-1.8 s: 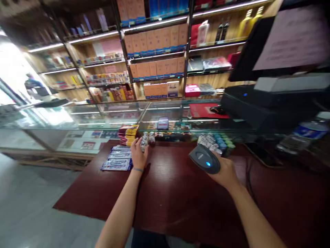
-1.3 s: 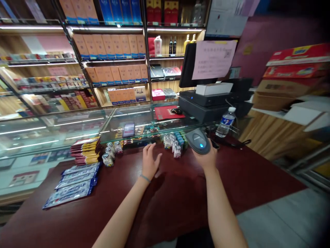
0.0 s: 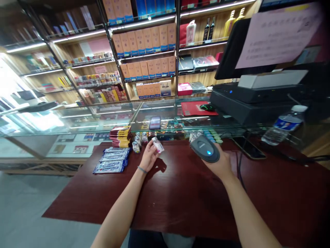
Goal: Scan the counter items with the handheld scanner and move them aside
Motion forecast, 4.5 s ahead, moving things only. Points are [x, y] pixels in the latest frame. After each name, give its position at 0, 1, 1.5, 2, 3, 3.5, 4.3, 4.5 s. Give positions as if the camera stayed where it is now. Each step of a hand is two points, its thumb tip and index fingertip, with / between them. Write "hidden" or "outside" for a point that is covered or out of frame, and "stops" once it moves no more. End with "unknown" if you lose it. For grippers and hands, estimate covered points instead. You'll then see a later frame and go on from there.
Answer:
handheld barcode scanner: [205, 149] [185, 161] [187, 160] [187, 160] [207, 146] [236, 141] [217, 144] [196, 152]
small jar of pink candy: [158, 145] [150, 144] [148, 143] [147, 139] stops
small jar of pink candy: hidden hidden hidden hidden hidden [200, 143] [170, 146] [156, 148]
left hand: [156, 146]/[155, 140] [153, 146]/[149, 141] [150, 148]/[146, 141] [148, 148]/[152, 139] [163, 146]/[163, 136] [205, 153]/[207, 140] [171, 149]/[169, 143] [153, 147]/[152, 140]
right hand: [202, 155]/[207, 144] [190, 166]/[187, 158] [191, 165]/[188, 158] [191, 164]/[188, 156] [204, 153]/[208, 144] [226, 146]/[232, 143] [211, 150]/[216, 143] [197, 158]/[197, 149]

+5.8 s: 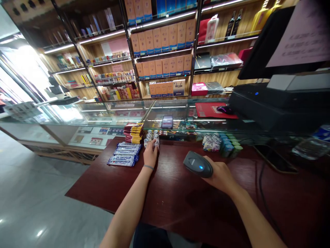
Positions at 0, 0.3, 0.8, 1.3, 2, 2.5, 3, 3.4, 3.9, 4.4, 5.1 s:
handheld barcode scanner: [198, 165] [198, 165] [199, 164] [220, 151] [263, 149] [257, 149] [206, 157] [193, 168] [196, 164] [198, 162] [198, 162]
small jar of yellow candy: hidden hidden hidden hidden [207, 142] [203, 142] [168, 146] [163, 145] [161, 141] [141, 145] [143, 148]
left hand: [156, 146]/[156, 140] [157, 147]/[156, 139] [157, 146]/[154, 137] [169, 147]/[166, 142] [212, 149]/[207, 137] [207, 146]/[202, 137] [165, 147]/[167, 142] [161, 146]/[164, 141] [157, 142]/[160, 138] [144, 149]/[139, 143] [146, 153]/[142, 147]
right hand: [202, 171]/[200, 162] [202, 171]/[199, 161] [203, 170]/[201, 162] [217, 159]/[221, 150] [253, 154]/[262, 151] [249, 153]/[257, 151] [206, 164]/[208, 154] [199, 174]/[196, 167] [200, 169]/[198, 161] [200, 168]/[199, 160] [201, 167]/[201, 159]

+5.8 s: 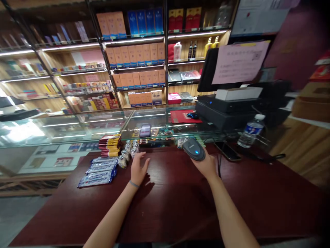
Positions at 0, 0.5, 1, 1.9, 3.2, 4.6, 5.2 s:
handheld barcode scanner: [194, 149] [212, 145] [213, 147] [186, 157] [178, 162] [196, 150] [211, 147]
small jar of pink candy: hidden [188, 145] [188, 144] [148, 157] [132, 156] [133, 159] [133, 159]
left hand: [148, 159]/[145, 153] [188, 152]/[184, 144] [191, 149]/[188, 142] [145, 158]/[148, 155] [133, 158]/[130, 153] [162, 152]/[160, 147] [182, 144]/[179, 140]
right hand: [192, 155]/[196, 149] [208, 151]/[214, 147] [209, 151]/[213, 147] [185, 163]/[185, 155] [180, 167]/[179, 159] [196, 156]/[197, 148] [208, 152]/[210, 146]

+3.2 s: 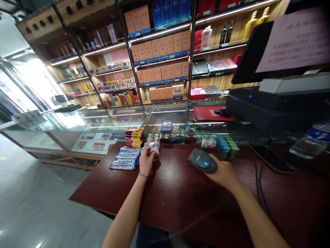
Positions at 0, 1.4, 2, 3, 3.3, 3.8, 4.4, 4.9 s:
handheld barcode scanner: [203, 161] [227, 151] [248, 151] [213, 158] [200, 166] [198, 172] [197, 164] [200, 160]
small jar of yellow candy: hidden [207, 142] [205, 140] [173, 151] [163, 151] [164, 152] [165, 152] [139, 145]
left hand: [155, 150]/[152, 146] [184, 149]/[182, 143] [207, 144]/[203, 138] [170, 152]/[172, 148] [161, 148]/[167, 147] [162, 150]/[166, 144] [162, 149]/[165, 146] [141, 149]/[137, 146]
right hand: [204, 167]/[203, 159] [225, 158]/[227, 150] [243, 156]/[247, 150] [212, 165]/[213, 157] [203, 173]/[199, 161] [201, 179]/[198, 170] [201, 168]/[199, 159] [203, 165]/[203, 157]

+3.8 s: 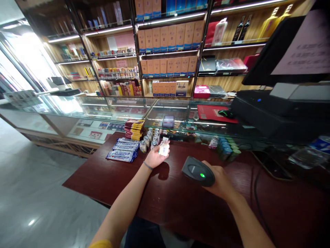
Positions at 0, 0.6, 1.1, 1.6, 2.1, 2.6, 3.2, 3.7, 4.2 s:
handheld barcode scanner: [199, 172] [197, 163] [202, 159] [204, 158] [202, 159] [203, 159] [211, 156] [250, 153] [264, 158]
small jar of yellow candy: [164, 147] [166, 147] [140, 138] [138, 151] [140, 151] stops
left hand: [163, 146]/[168, 140] [163, 144]/[166, 142] [141, 142]/[137, 139] [140, 155]/[136, 149] [140, 155]/[138, 149] [140, 154]/[136, 145] [140, 152]/[137, 147] [202, 144]/[197, 138] [215, 144]/[212, 137]
right hand: [201, 178]/[199, 169] [201, 168]/[201, 158] [204, 165]/[205, 157] [204, 164]/[206, 156] [203, 165]/[205, 157] [205, 164]/[207, 157] [211, 162]/[214, 154] [245, 159]/[252, 155] [254, 161]/[264, 158]

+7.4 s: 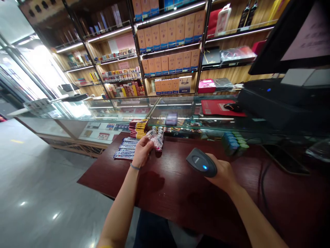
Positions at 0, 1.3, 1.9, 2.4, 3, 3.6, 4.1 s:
handheld barcode scanner: [202, 163] [205, 161] [251, 150] [311, 158] [320, 161] [279, 153] [209, 158]
small jar of pink candy: [154, 140] [156, 150] stops
green tube with blue cap: hidden hidden hidden [236, 145] [234, 149] [194, 143] [175, 142]
left hand: [153, 142]/[153, 137] [156, 156]/[151, 145] [187, 155]/[187, 146] [232, 152]/[231, 141] [235, 152]/[238, 148] [192, 141]/[189, 134] [175, 138]/[177, 135]
right hand: [205, 169]/[202, 156] [207, 165]/[206, 156] [243, 155]/[251, 148] [293, 160]/[306, 161] [297, 162]/[308, 164] [261, 156]/[274, 153] [213, 165]/[212, 152]

